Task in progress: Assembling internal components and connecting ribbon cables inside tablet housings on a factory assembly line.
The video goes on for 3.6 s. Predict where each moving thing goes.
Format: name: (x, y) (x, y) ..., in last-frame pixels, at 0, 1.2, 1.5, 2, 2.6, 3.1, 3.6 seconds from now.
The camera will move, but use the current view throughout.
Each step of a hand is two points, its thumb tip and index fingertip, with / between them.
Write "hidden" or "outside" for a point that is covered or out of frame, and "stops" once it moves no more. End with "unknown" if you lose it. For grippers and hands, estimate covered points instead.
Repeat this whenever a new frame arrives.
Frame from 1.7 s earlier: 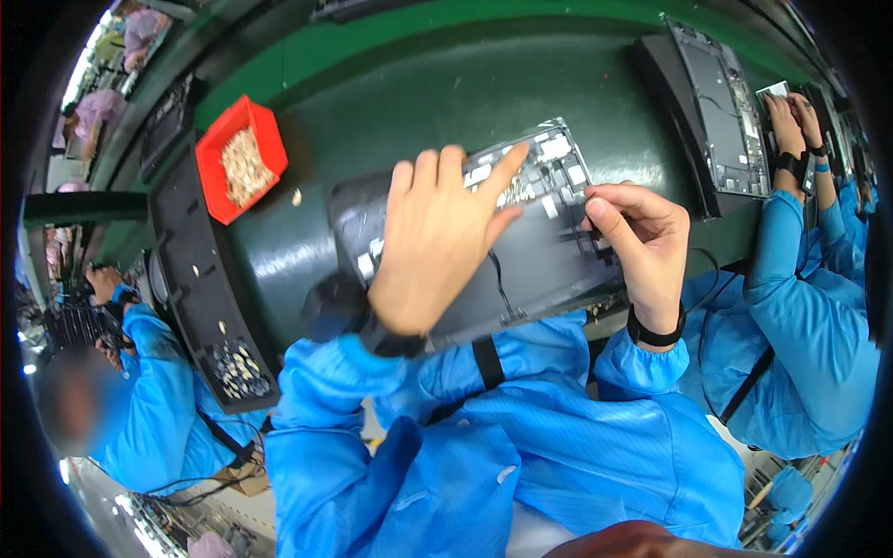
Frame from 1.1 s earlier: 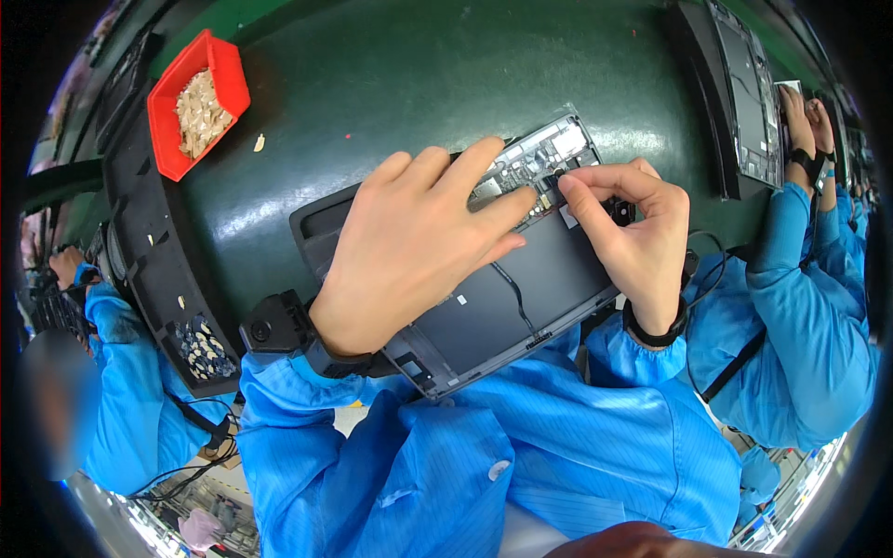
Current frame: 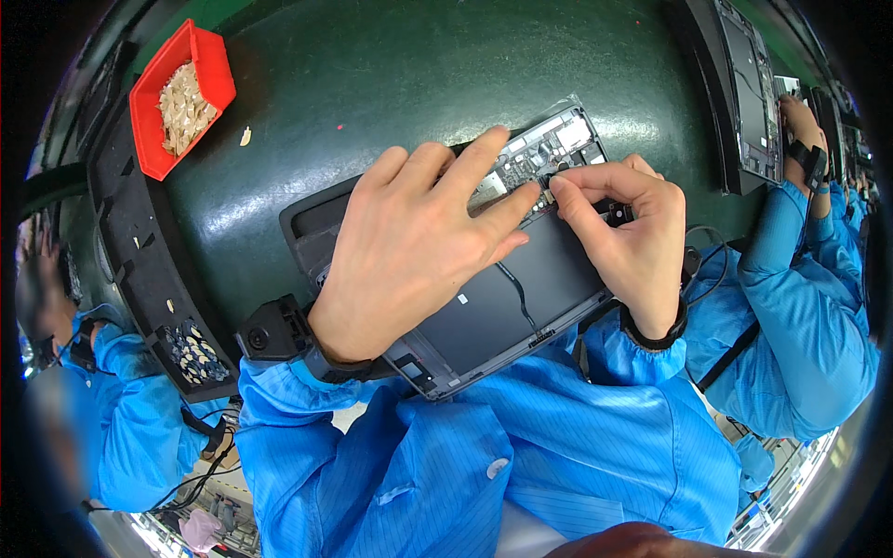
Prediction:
open tablet housing on black foam pad: (472, 254) (526, 256) (536, 256) (512, 247) (469, 241) (419, 284) (604, 159)
black ribbon cable with small board: (579, 198) (597, 211) (605, 209) (600, 200) (570, 194) (534, 196) hidden
left hand: (505, 240)/(526, 192) (585, 224)/(592, 204) (594, 220)/(603, 198) (591, 214)/(597, 193) (576, 302)/(591, 215) (345, 300)/(255, 245) (361, 371)/(283, 190)
right hand: (563, 187)/(566, 181) (655, 177)/(666, 142) (649, 177)/(659, 140) (608, 200)/(595, 197) (602, 213)/(590, 203) (598, 207)/(584, 210) (772, 140)/(743, 121)

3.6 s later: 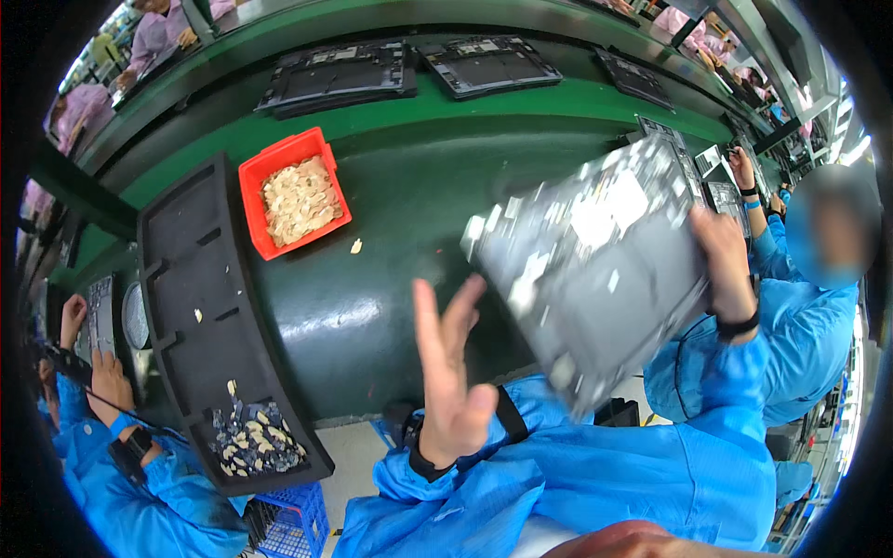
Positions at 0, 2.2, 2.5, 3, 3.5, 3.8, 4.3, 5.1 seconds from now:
open tablet housing on black foam pad: (593, 265) hidden hidden (546, 74) stops
open tablet housing on black foam pad: (488, 66) (498, 254) (501, 268) stops
black ribbon cable with small board: hidden (228, 418) (202, 415) (505, 322) (543, 298) (530, 295) (519, 269) (487, 279)
left hand: (506, 385)/(414, 283) (237, 414)/(207, 400) (211, 410)/(189, 396) (484, 323)/(480, 286) (538, 342)/(543, 319) (524, 321)/(520, 296) (392, 248)/(381, 227) (476, 290)/(475, 276)
right hand: (692, 209)/(673, 208) (534, 209)/(506, 178) (575, 285)/(557, 259) (488, 355)/(493, 292) (551, 296)/(525, 279) (534, 313)/(523, 291) (511, 254)/(496, 257) (497, 277)/(474, 273)

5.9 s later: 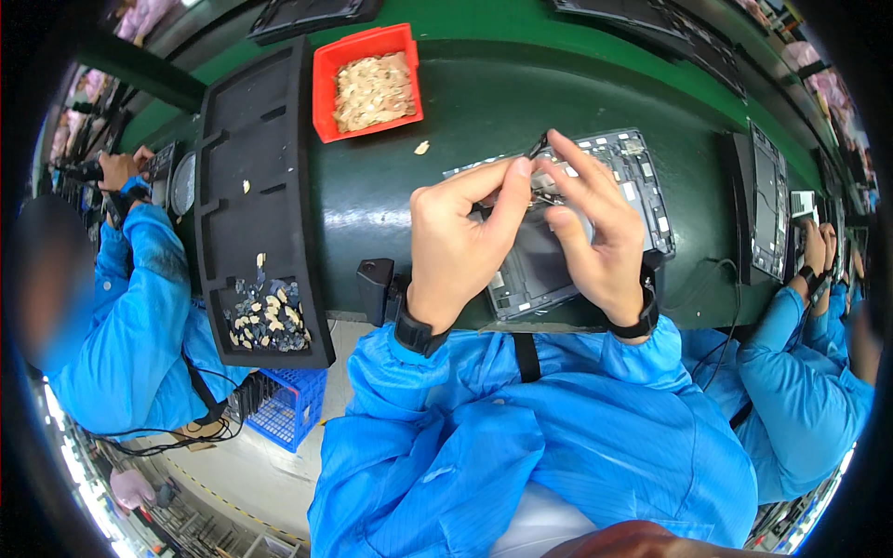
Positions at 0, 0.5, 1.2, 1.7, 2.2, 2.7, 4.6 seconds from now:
open tablet housing on black foam pad: (565, 220) (565, 220) (561, 287) (558, 294) (558, 290) (556, 291) (562, 296)
black ribbon cable with small board: (527, 160) (663, 226) (669, 343) (631, 280) (629, 276) stops
left hand: (533, 176)/(528, 165) (645, 243)/(649, 223) (586, 276)/(605, 256) (580, 281)/(597, 250) (579, 282)/(597, 251) (578, 283)/(592, 257) (592, 289)/(603, 263)
right hand: (554, 196)/(545, 162) (672, 226)/(653, 214) (658, 329)/(660, 320) (624, 264)/(621, 265) unknown

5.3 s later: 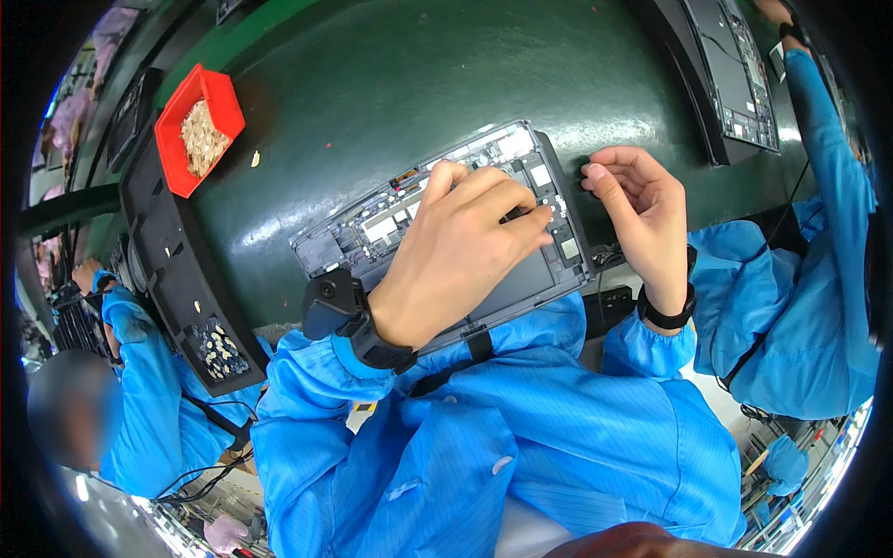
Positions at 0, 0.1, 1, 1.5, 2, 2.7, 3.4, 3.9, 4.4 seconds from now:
open tablet housing on black foam pad: (449, 240) (450, 238) (446, 235) (436, 245) (437, 245) (437, 232) (617, 10) outside hidden
black ribbon cable with small board: (537, 212) (537, 212) (534, 209) (522, 192) (527, 209) hidden hidden hidden hidden
left hand: (531, 243)/(541, 220) (534, 240)/(543, 220) (540, 238)/(551, 215) (555, 306)/(549, 218) (523, 277)/(528, 232) (533, 316)/(523, 213) (419, 297)/(410, 266) (389, 273)/(383, 265) (383, 270)/(371, 252)
right hand: (590, 171)/(592, 159) (590, 171)/(590, 162) (578, 173)/(577, 166) (560, 195)/(572, 186) (564, 206)/(578, 193) (566, 198)/(590, 194) (743, 12)/outside unknown

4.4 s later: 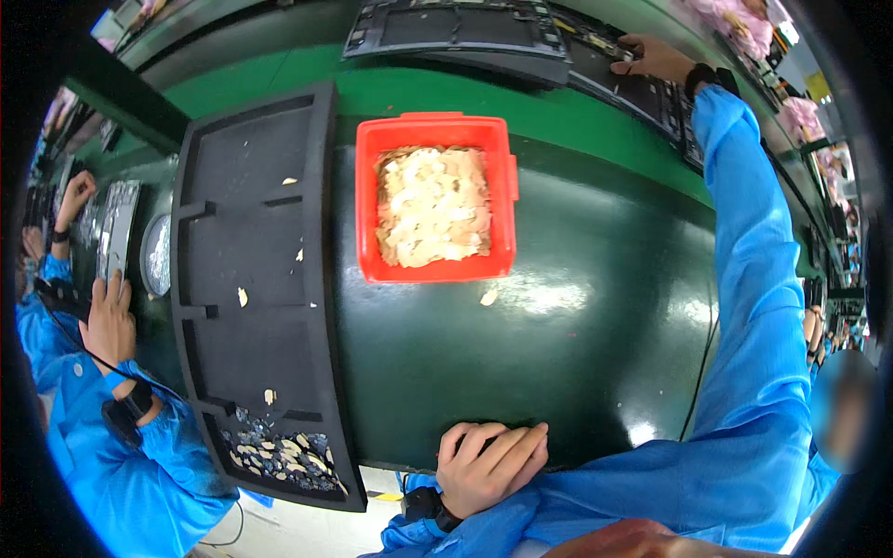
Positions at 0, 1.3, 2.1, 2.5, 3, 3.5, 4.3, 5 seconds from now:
open tablet housing on black foam pad: (621, 77) (606, 449) (595, 372) stops
black ribbon cable with small board: hidden hidden (246, 437) (601, 349) (606, 318) (600, 301) (631, 309) (635, 328)
left hand: (537, 440)/(542, 428) (291, 439)/(267, 420) (238, 446)/(220, 434) (605, 344)/(600, 318) (605, 319)/(610, 302) (547, 283)/(553, 272) (609, 318)/(607, 299) (622, 334)/(625, 311)
right hand: (613, 71)/(621, 41) (643, 432)/(666, 365) (669, 310)/(675, 285) (607, 367)/(587, 355) (609, 314)/(598, 297) (622, 314)/(611, 297) (633, 323)/(621, 299) (631, 334)/(628, 318)

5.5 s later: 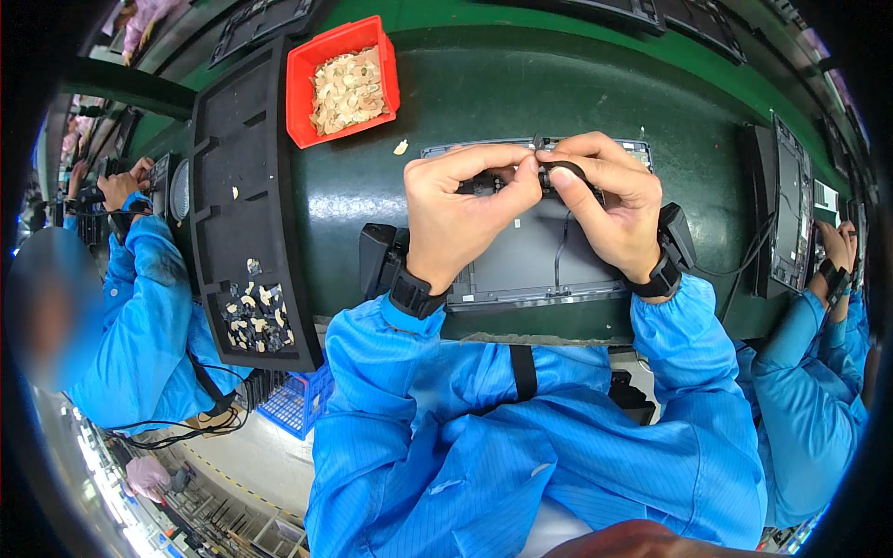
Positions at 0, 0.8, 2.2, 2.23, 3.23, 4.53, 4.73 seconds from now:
open tablet housing on black foam pad: (537, 223) (537, 223) (549, 299) stops
black ribbon cable with small board: (547, 170) (533, 174) (636, 264) (635, 264) (614, 256) stops
left hand: (526, 161)/(531, 149) (544, 187)/(547, 181) (547, 270)/(597, 249) (548, 267)/(596, 248) (546, 269)/(581, 252) stops
right hand: (552, 178)/(538, 155) (546, 192)/(528, 165) (628, 263)/(629, 248) (626, 261)/(627, 247) (606, 246)/(608, 248) stops

